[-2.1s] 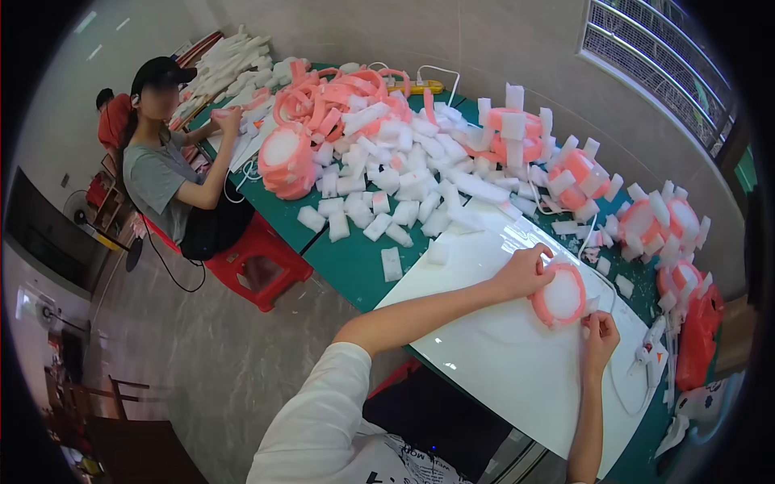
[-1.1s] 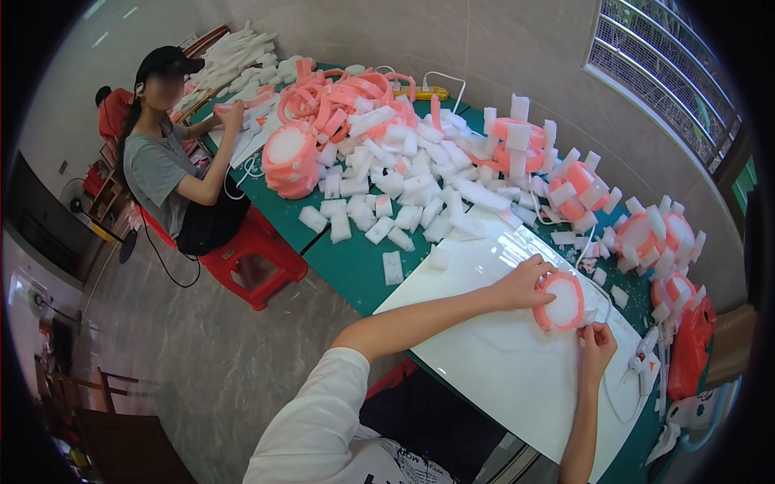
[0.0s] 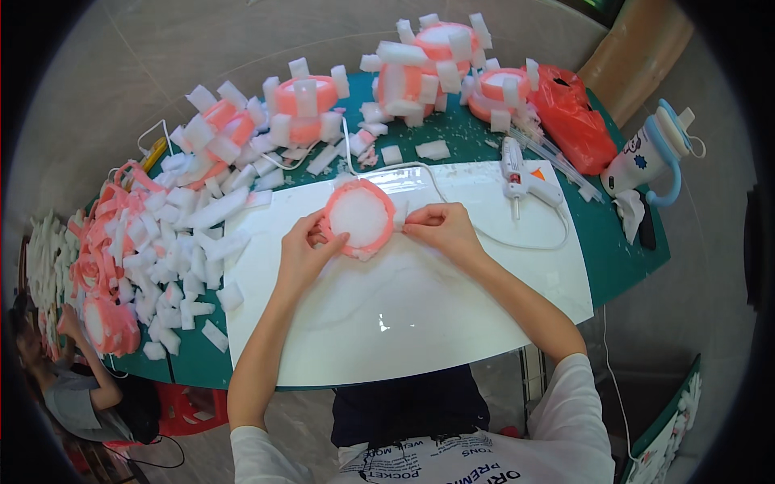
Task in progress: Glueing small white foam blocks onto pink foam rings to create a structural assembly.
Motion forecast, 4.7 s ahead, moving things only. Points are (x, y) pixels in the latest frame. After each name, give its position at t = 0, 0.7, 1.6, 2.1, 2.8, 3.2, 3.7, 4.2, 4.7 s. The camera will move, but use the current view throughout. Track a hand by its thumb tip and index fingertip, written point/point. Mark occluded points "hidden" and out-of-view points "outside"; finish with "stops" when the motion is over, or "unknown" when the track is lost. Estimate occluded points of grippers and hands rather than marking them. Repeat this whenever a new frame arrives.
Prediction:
pink foam ring with white disc: (360, 218) (356, 211) (369, 207) (369, 212) (379, 213) stops
white hot glue gun: (523, 177) (523, 177) (523, 177) (523, 177) (528, 172) (573, 178) (471, 230) (464, 220) (468, 216)
small white foam block: (401, 215) (385, 238) (390, 241) (389, 246) stops
left hand: (344, 237)/(328, 212) (338, 230)/(311, 190) (344, 216)/(330, 181) (348, 225)/(333, 189) (358, 235)/(348, 191) (356, 233)/(345, 188) (366, 235)/(346, 194) stops
right hand: (407, 230)/(407, 227) (401, 233)/(403, 223) (466, 385)/(463, 384) (536, 288)/(531, 277) (537, 191)/(538, 172) (553, 210)/(558, 183) (457, 275)/(448, 258) (456, 268)/(451, 262) (459, 264)/(464, 258)

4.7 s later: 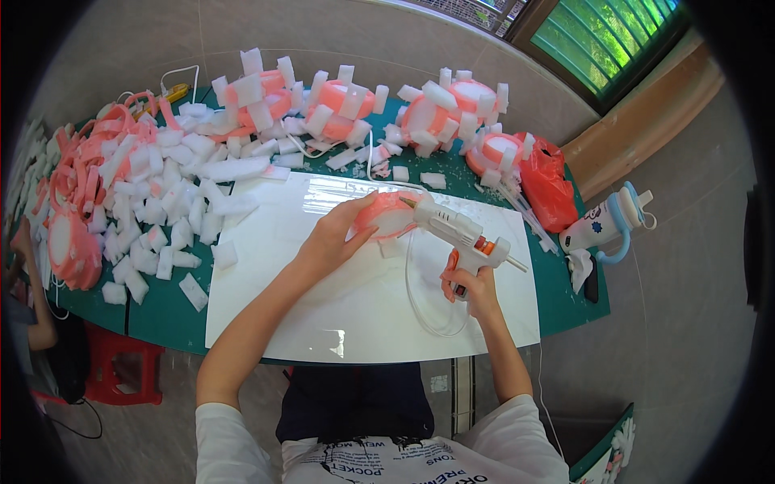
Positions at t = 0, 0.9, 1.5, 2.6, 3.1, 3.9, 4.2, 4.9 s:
pink foam ring with white disc: (386, 217) (402, 211) (400, 209) (407, 213) (393, 216) (387, 218) stops
white hot glue gun: (460, 236) (513, 233) (490, 232) (502, 242) stops
small white foam block: hidden hidden hidden (171, 182) (404, 173) (411, 205) (411, 210) (409, 213)
left hand: (373, 230)/(373, 193) (382, 227)/(379, 191) (387, 226)/(384, 189) (388, 229)/(389, 194) (377, 235)/(384, 192) (372, 238)/(382, 197) (372, 241)/(385, 202) (372, 242)/(386, 204)
right hand: (447, 272)/(450, 268) (512, 255)/(516, 239) (495, 229)/(500, 196) (167, 189)/(164, 178) (412, 204)/(410, 168) (409, 221)/(415, 202) (409, 227)/(416, 205) (405, 227)/(410, 208)

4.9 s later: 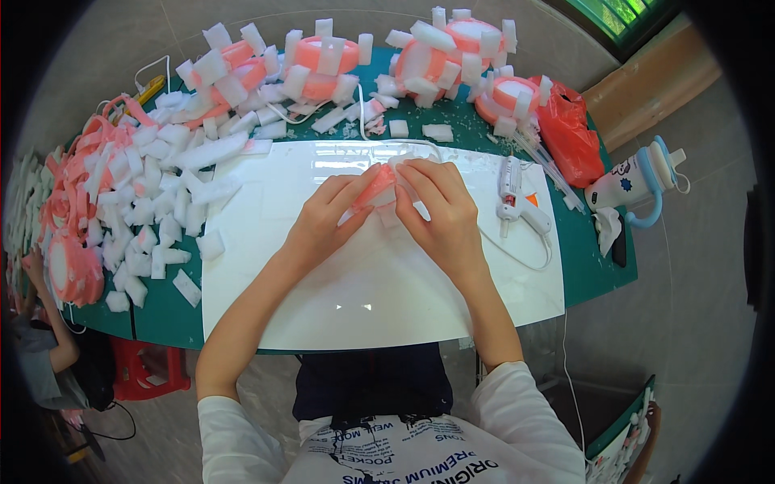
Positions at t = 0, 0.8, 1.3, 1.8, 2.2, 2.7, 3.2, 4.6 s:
left hand: (367, 211)/(376, 167) (365, 206)/(376, 165) (364, 198)/(373, 154) (358, 187)/(373, 151) (358, 188)/(377, 156) (366, 190)/(383, 158) (364, 190)/(376, 151) (363, 202)/(368, 153)

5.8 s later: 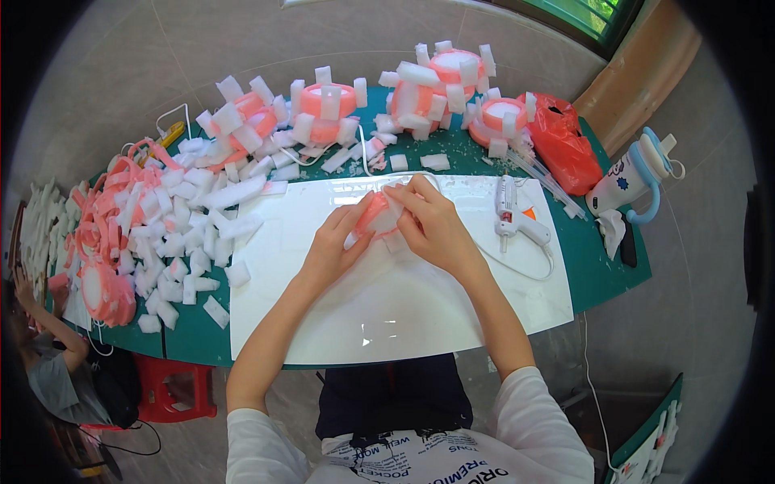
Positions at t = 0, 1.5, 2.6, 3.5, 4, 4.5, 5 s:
pink foam ring with white disc: (380, 214) (381, 211) (393, 210) stops
small white foam block: (395, 200) (401, 201) (416, 206) (413, 203) (412, 203) (411, 202) (418, 193)
right hand: (403, 213)/(389, 193) (401, 212)/(394, 188) (410, 205)/(407, 186) (411, 214)/(405, 181) unknown

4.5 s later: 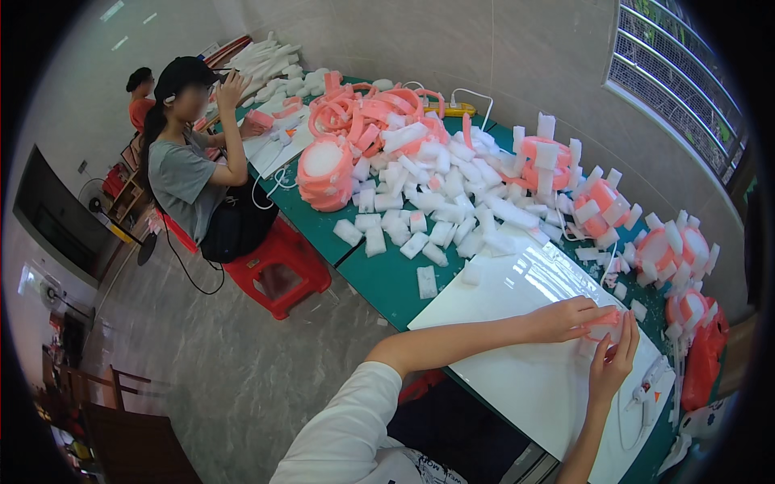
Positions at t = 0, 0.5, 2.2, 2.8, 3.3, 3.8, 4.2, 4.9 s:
right hand: (610, 337)/(627, 313) (623, 349)/(639, 328) unknown

